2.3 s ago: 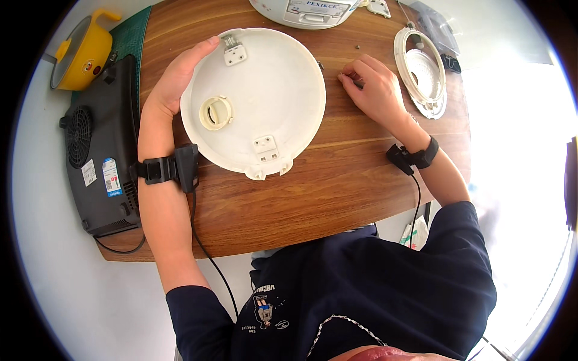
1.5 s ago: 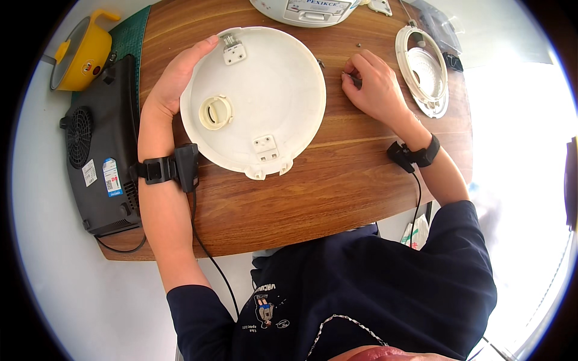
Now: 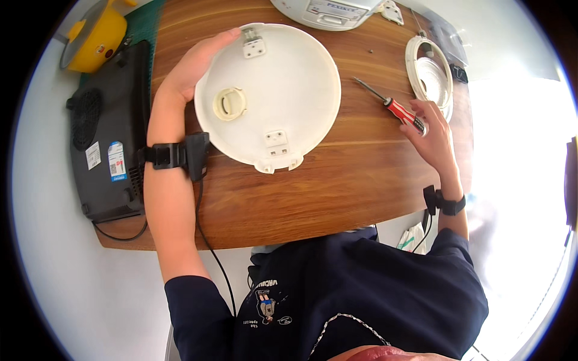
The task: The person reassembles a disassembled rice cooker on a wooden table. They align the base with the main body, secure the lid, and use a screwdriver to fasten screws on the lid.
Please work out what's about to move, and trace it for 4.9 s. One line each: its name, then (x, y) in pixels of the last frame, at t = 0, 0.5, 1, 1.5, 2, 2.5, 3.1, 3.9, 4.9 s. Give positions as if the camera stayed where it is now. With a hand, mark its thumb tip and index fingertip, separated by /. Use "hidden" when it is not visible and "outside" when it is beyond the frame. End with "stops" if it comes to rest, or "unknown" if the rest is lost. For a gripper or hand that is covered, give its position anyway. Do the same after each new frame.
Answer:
round white rice cooker lid: (268, 97) (270, 93) (289, 103) (290, 101) (292, 102) (293, 101) (288, 106) stops
screwdriver with stars-and-stripes handle: (394, 106) (395, 98) (389, 87) (362, 51) (349, 49) (304, 31) (318, 16) (351, 23) (360, 21)
small metal screw: (356, 79) (361, 71) (322, 69) (292, 58) (288, 61) (274, 68) hidden hidden hidden
left hand: (236, 30)/(256, 39) (241, 29)/(262, 38) (259, 35)/(278, 48) (261, 33)/(281, 45) (266, 33)/(285, 45) (265, 32)/(284, 45) (263, 38)/(277, 55) stops
right hand: (404, 124)/(413, 103) (403, 111)/(404, 102) (406, 102)/(411, 86) (383, 63)/(389, 41) (380, 57)/(378, 33) (329, 25)/outside outside (339, 22)/outside (347, 18)/outside

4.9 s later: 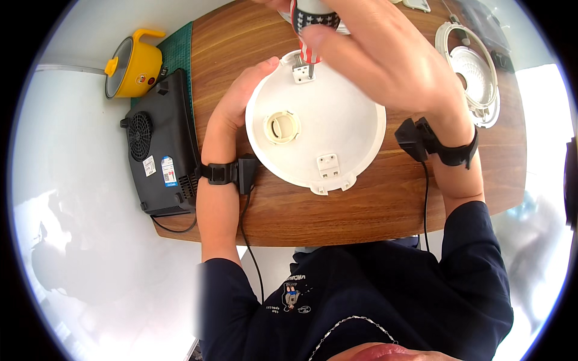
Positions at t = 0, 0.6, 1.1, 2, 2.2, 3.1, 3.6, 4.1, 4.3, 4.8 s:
round white rice cooker lid: (316, 121) (314, 124) (315, 123) (315, 122) (315, 123) (314, 123) (315, 122) (310, 123) (310, 115) (302, 113)
screwdriver with stars-and-stripes handle: (311, 47) (315, 41) (313, 42) (312, 50) (316, 50) (321, 29) (454, 5) (407, 84) (417, 88) (404, 88)
small metal screw: hidden hidden hidden hidden hidden (307, 79) (309, 80) (303, 81) (299, 71) (290, 72)
left hand: (277, 55)/(302, 66) (276, 56)/(301, 67) (275, 57)/(300, 67) (276, 59)/(300, 69) (276, 57)/(301, 68) (276, 60)/(299, 71) (274, 61)/(296, 75) (265, 60)/(289, 74) (259, 57)/(285, 67) (251, 59)/(277, 68)
right hand: (301, 47)/outside (304, 38)/outside (300, 33)/outside (295, 32)/outside (306, 36)/outside outside (483, 34)/(433, 12) (412, 81)/(405, 75) (408, 86)/(412, 76) (397, 88)/(407, 76)

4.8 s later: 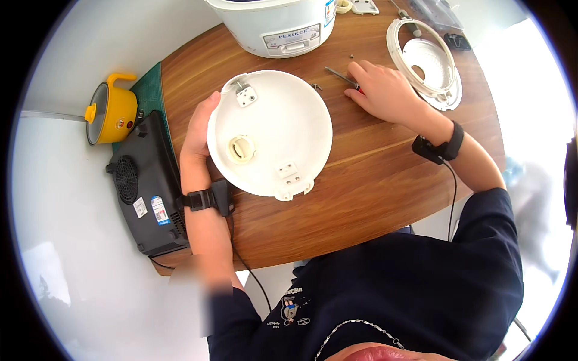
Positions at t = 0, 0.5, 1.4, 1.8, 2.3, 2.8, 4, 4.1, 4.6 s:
round white rice cooker lid: (270, 134) (274, 132) (280, 126) (281, 124) (280, 124) (280, 124) (282, 123) stops
screwdriver with stars-and-stripes handle: (359, 88) (352, 92) (336, 104) stops
small metal screw: (252, 97) (257, 95) (261, 86) (263, 85) stops
small metal screw: hidden hidden (297, 156) (291, 161) (292, 158) (294, 159) (263, 170) (263, 170) (279, 147)
left hand: (215, 92)/(240, 96) (218, 90)/(242, 95) (227, 82)/(248, 81) (226, 82)/(247, 85) unknown
right hand: (353, 90)/(359, 76) (325, 84)/(327, 77) (313, 153)/(309, 150) (307, 157)/(303, 155) (309, 151)/(306, 150) (310, 150)/(309, 151) (289, 162)/(282, 155) (281, 167)/(277, 162) (299, 145)/(292, 144)

